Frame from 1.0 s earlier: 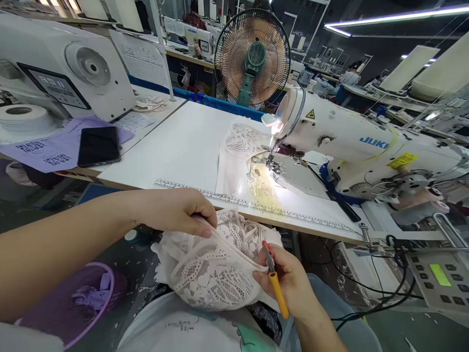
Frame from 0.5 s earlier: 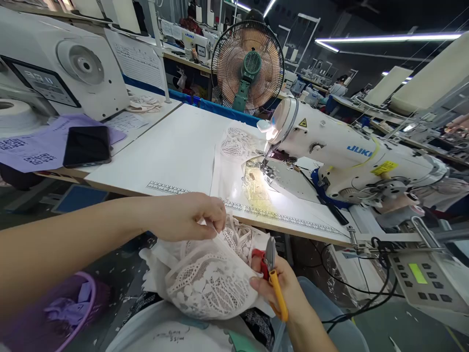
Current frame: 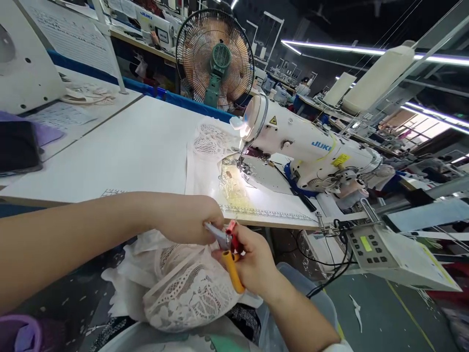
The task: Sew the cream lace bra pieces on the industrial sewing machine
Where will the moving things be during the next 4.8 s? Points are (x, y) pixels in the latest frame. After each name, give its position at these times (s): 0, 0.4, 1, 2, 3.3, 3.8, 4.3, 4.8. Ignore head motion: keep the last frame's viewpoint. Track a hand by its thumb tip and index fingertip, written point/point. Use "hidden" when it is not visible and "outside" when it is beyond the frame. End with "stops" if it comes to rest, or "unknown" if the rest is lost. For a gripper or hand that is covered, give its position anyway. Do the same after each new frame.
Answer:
scissors with red and yellow handles: (228, 246) (235, 241) (236, 236) (247, 251) (240, 253) (241, 250) (241, 251) (238, 266)
cream lace bra: (189, 282) (197, 276) (200, 275) (204, 270) (202, 272) (203, 273) (202, 277) (200, 280)
right hand: (211, 255)/(229, 253) (210, 249)/(223, 246) (210, 251)/(223, 240) (242, 278)/(260, 258) (231, 274)/(250, 266) (235, 277)/(253, 257) (236, 266)/(253, 249) (228, 290)/(244, 269)

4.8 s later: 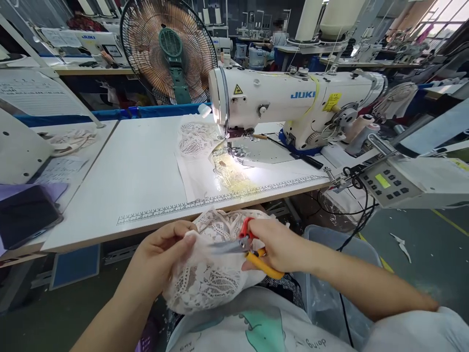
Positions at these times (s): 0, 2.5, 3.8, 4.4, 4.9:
scissors with red and yellow handles: (248, 246) (174, 286) (302, 215) (271, 211) (214, 195)
cream lace bra: (213, 269) (146, 343) (217, 273) (253, 252) (253, 252)
cream lace bra: (196, 154) (196, 154) (196, 154) (175, 165) (171, 206)
left hand: (201, 237)/(189, 242) (31, 349)/outside unknown
right hand: (246, 269)/(254, 247) (190, 269)/(191, 274) (290, 232)/(295, 230) (261, 218)/(265, 217) (194, 221)/(218, 210)

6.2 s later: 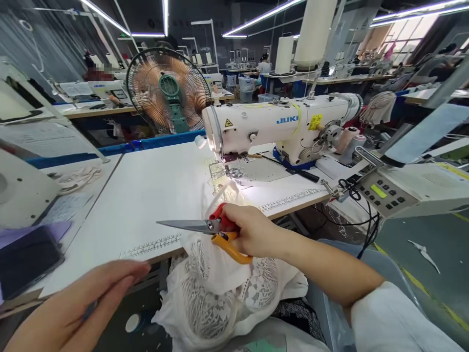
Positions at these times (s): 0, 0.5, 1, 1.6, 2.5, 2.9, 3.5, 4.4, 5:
scissors with red and yellow handles: (215, 228) (251, 230) (252, 221) (246, 205) (254, 228) (252, 227) (262, 196) (245, 213) (301, 205)
cream lace bra: (209, 274) (196, 301) (203, 267) (222, 263) (212, 265) (213, 263) (226, 272) (219, 272) (211, 272)
left hand: (138, 278)/(156, 254) (181, 267)/(166, 263) (200, 251)/(196, 243) (231, 228)/(220, 224) (231, 212)/(221, 214) (234, 211)/(223, 214) (236, 230)/(227, 229) (240, 229)/(229, 232) (199, 256)/(202, 252)
right hand: (221, 245)/(225, 232) (249, 255)/(262, 239) (253, 233)/(266, 226) (234, 240)/(247, 223) (258, 263)/(258, 251) (248, 266)/(262, 251) (248, 218)/(251, 210) (237, 233)/(246, 223) (277, 217)/(289, 216)

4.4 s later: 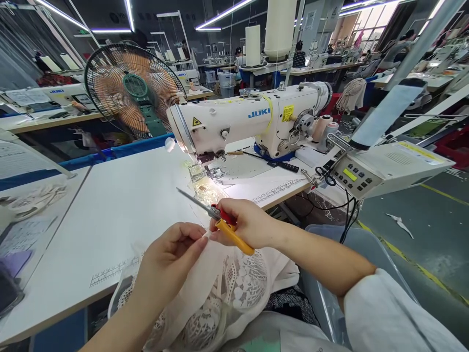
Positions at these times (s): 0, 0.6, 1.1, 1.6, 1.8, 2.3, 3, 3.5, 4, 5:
scissors with red and yellow handles: (218, 218) (271, 202) (308, 219) (302, 212) (274, 208) (209, 250) (203, 261) (222, 252) (200, 238) (196, 242)
cream lace bra: (187, 288) (184, 287) (194, 293) (188, 297) (192, 288) (183, 297) (160, 310) (153, 325) (145, 335) (168, 324)
left hand: (211, 236)/(202, 241) (171, 271)/(178, 265) (165, 293)/(163, 298) (164, 286)/(167, 297) (176, 279)/(175, 289) (176, 278)/(170, 285) (108, 305)/(115, 303) (91, 291)/(95, 288) (125, 276)/(136, 269) (156, 261)/(171, 262)
right hand: (210, 241)/(218, 229) (250, 218)/(261, 214) (272, 231)/(286, 232) (270, 228)/(283, 226) (252, 222)/(261, 213) (208, 266)/(209, 256) (199, 275)/(219, 265) (203, 278)/(219, 263) (167, 280)/(185, 251) (158, 277)/(188, 250)

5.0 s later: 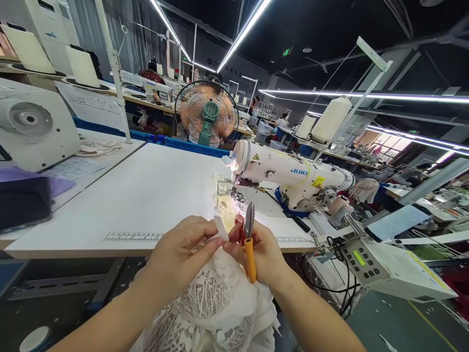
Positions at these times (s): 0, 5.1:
cream lace bra: (211, 291) (220, 271)
left hand: (220, 237)/(223, 245) (178, 243)/(157, 256)

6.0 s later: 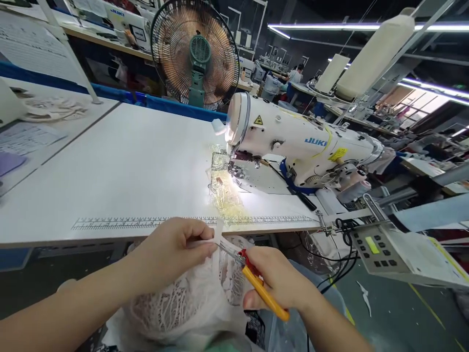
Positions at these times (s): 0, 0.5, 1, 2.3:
scissors with red and yellow handles: (244, 264) (242, 266) (241, 265) (218, 284)
cream lace bra: (187, 298) (179, 300) (177, 299) (173, 293)
left hand: (214, 246)/(202, 256) (216, 249)/(201, 256) (218, 249)/(203, 254) (172, 241)/(169, 237)
right hand: (237, 313)/(256, 277) (232, 309)/(255, 280) (231, 299)/(255, 283) (207, 307)/(219, 292)

